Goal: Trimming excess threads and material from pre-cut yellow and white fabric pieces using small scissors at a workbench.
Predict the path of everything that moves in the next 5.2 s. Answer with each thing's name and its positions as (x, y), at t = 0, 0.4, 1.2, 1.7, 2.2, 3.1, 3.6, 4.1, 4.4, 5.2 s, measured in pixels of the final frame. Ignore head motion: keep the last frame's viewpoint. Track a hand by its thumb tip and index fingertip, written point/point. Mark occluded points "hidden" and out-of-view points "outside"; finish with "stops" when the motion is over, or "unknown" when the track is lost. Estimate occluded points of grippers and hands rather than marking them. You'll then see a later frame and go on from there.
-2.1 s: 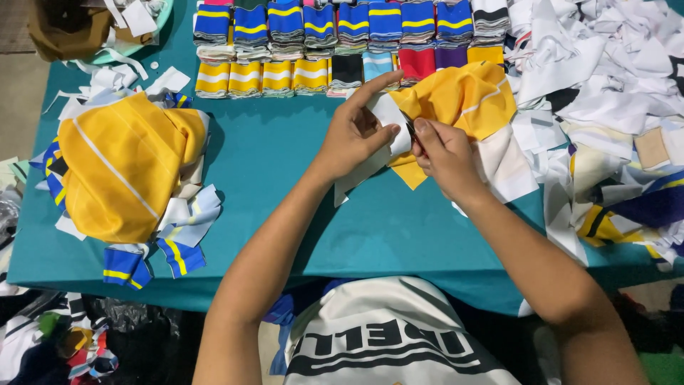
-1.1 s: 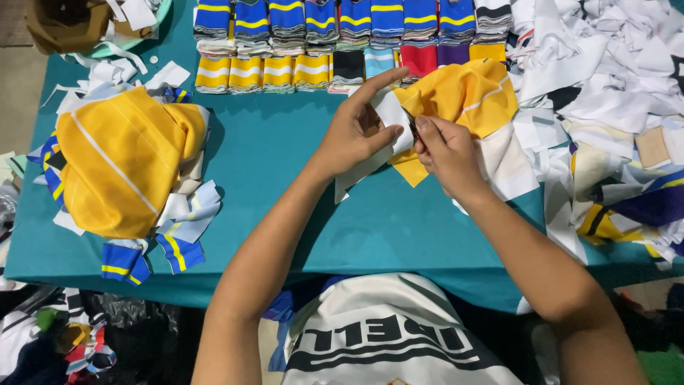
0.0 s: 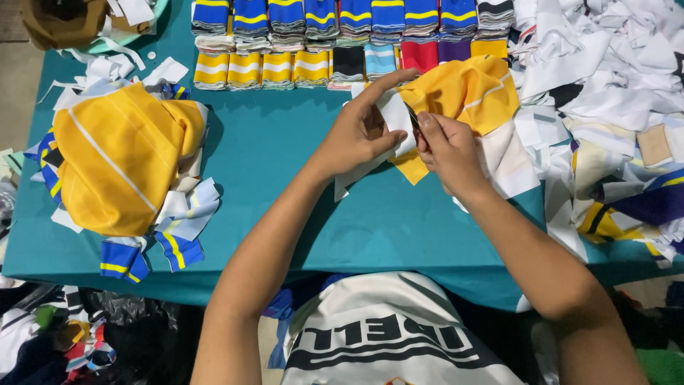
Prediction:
yellow fabric piece with white edging: (451, 106) (451, 107) (438, 119) (448, 128) (459, 122) (462, 125) stops
small thread snips: (416, 123) (417, 124) (481, 98) (577, 118) (635, 101) (395, 120) stops
left hand: (404, 132)/(414, 76) (406, 139)/(417, 77) (370, 81)/(385, 67) (342, 108)/(352, 83) (316, 79)/(324, 46) (380, 106)/(366, 45) (385, 119)/(383, 68) (389, 122)/(384, 71) stops
right hand: (421, 116)/(424, 143) (420, 115)/(423, 143) (457, 107)/(482, 91) (542, 128)/(553, 115) (577, 96)/(598, 91) (405, 108)/(395, 141) (399, 114)/(394, 138) (398, 116)/(395, 139) (398, 116)/(397, 139) (402, 114)/(404, 139)

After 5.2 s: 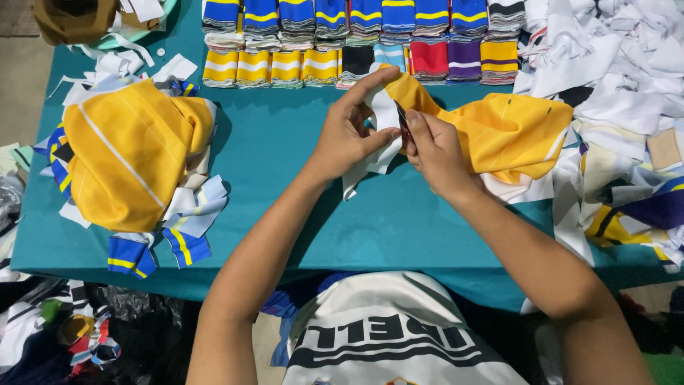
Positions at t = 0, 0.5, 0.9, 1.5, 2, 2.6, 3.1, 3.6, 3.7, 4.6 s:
yellow fabric piece with white edging: (470, 128) (470, 129) (471, 128) (470, 129) (439, 136) (449, 180) (460, 173) (467, 166) (469, 164) (456, 162)
small thread snips: (404, 123) (405, 125) (406, 125) (406, 125) (503, 103) (542, 137) (588, 77) (404, 132) (403, 131) (433, 113)
left hand: (400, 126)/(397, 72) (399, 130)/(401, 77) (400, 132)/(402, 78) (400, 133)/(402, 80) (358, 92)/(370, 60) (365, 113)/(380, 108) (378, 107)/(400, 82) (378, 115)/(390, 71) (378, 116)/(389, 71) (371, 96)/(376, 72)
right hand: (409, 114)/(410, 140) (410, 113)/(410, 140) (410, 113)/(410, 139) (409, 113)/(408, 139) (483, 120)/(503, 93) (503, 155)/(534, 126) (541, 77)/(555, 56) (416, 123)/(399, 147) (415, 124)/(397, 148) (406, 111)/(415, 98)

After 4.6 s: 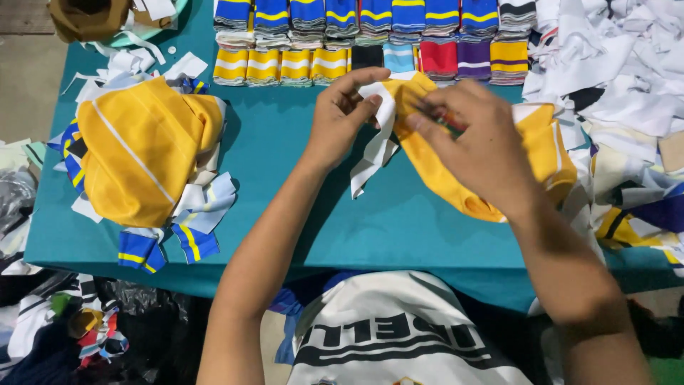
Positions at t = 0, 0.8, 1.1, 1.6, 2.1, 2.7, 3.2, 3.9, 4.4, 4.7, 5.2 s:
yellow fabric piece with white edging: (465, 166) (484, 160) stops
small thread snips: (444, 117) (413, 139) stops
left hand: (380, 99)/(386, 74) (404, 133)/(410, 88) (408, 135)/(411, 86) (406, 134)/(405, 73) (405, 139)/(405, 78) (409, 142)/(410, 79) (410, 143)/(412, 80) (414, 148)/(418, 82) (417, 152)/(418, 83) (419, 156)/(423, 85) (418, 158)/(422, 87)
right hand: (416, 114)/(425, 101) (421, 119)/(411, 159) (421, 119)/(413, 159) (423, 122)/(412, 154) (420, 119)/(409, 153) (424, 120)/(414, 151) stops

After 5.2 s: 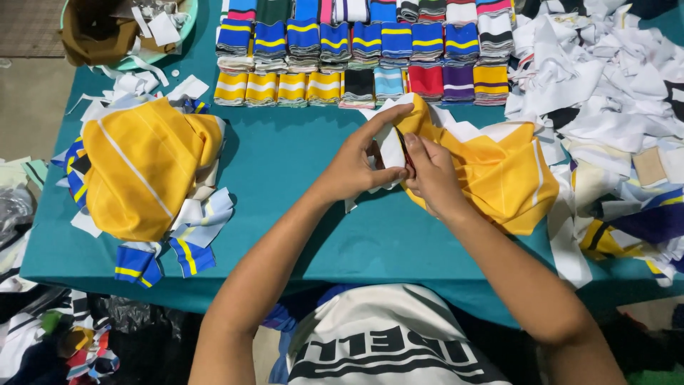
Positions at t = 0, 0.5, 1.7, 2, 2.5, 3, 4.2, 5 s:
yellow fabric piece with white edging: (471, 170) (460, 179) (468, 171) (469, 170) (468, 169) (467, 169) (445, 168) (428, 174)
small thread snips: (406, 153) (429, 142) (395, 149) (397, 149) (398, 145) (397, 144) (430, 157) (452, 166)
left hand: (407, 172)/(408, 105) (377, 121)/(392, 106) (386, 142)/(390, 98) (394, 147)/(396, 100) (399, 151)/(398, 100) (397, 152)/(397, 99) (352, 118)/(355, 85) (337, 178)/(331, 182)
right hand: (410, 130)/(405, 162) (426, 130)/(424, 152) (404, 139)/(383, 148) (405, 139)/(389, 155) (407, 136)/(394, 158) (407, 136)/(394, 158) (430, 166)/(429, 151) (455, 173)/(440, 165)

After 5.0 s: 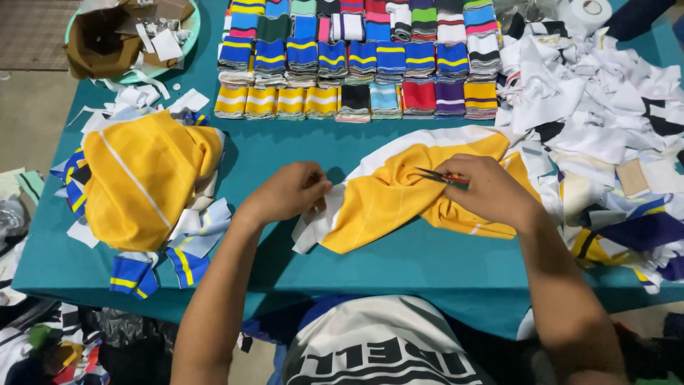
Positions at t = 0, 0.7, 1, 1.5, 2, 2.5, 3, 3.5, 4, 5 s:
yellow fabric piece with white edging: (422, 187) (400, 164) (386, 162) (392, 164) (366, 156) (365, 165) (400, 144) (380, 155) (378, 158) (389, 159)
small thread snips: (446, 179) (484, 117) (447, 179) (530, 131) (494, 134) (443, 162) (570, 83) (435, 147) (449, 140) (451, 141)
left hand: (332, 190)/(327, 195) (314, 132)/(328, 153) (314, 134)/(317, 147) (296, 134)/(312, 125) (248, 134)/(258, 127) (261, 122)/(280, 134) (350, 140)/(339, 167) (380, 129)/(382, 137) (369, 135)/(350, 160) (384, 160)/(362, 171)
right hand: (449, 186)/(434, 178) (457, 135)/(463, 98) (437, 180)/(440, 167) (513, 126)/(508, 123) (465, 134)/(471, 131) (430, 162)/(428, 152) (552, 83)/(547, 73) (415, 154)/(414, 137) (437, 138)/(432, 129) (444, 134)/(433, 127)

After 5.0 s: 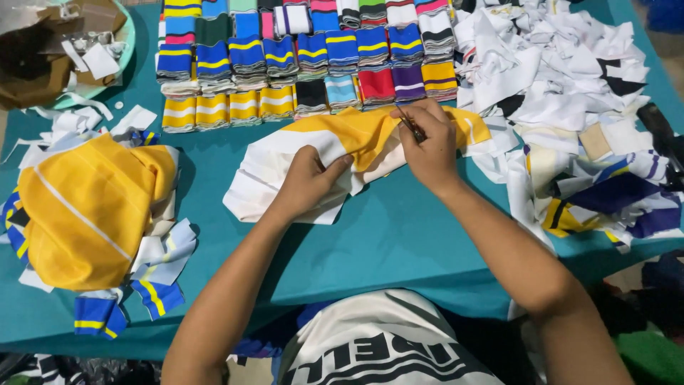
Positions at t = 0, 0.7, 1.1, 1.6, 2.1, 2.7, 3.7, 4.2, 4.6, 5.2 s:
yellow fabric piece with white edging: (353, 153) (354, 147) (357, 149) (351, 155) (342, 153) (351, 142) (346, 140) stops
small thread snips: (414, 127) (444, 121) (426, 124) (412, 132) (439, 113) (486, 94) (366, 150) (375, 153) stops
left hand: (348, 154)/(328, 169) (387, 144)/(371, 131) (350, 135)/(343, 135) (339, 129)/(338, 133) (344, 133)/(346, 139) (318, 115)/(320, 111) (346, 148)/(335, 136) (354, 152)/(339, 136) (355, 154)/(341, 134) (355, 149)/(339, 127)
right hand: (406, 120)/(393, 114) (431, 106)/(418, 97) (412, 114)/(409, 102) (409, 132)/(414, 100) (433, 111)/(432, 81) (484, 92)/(477, 79) (371, 144)/(360, 165) (378, 140)/(372, 160) (376, 142)/(369, 156) (375, 142)/(364, 146)

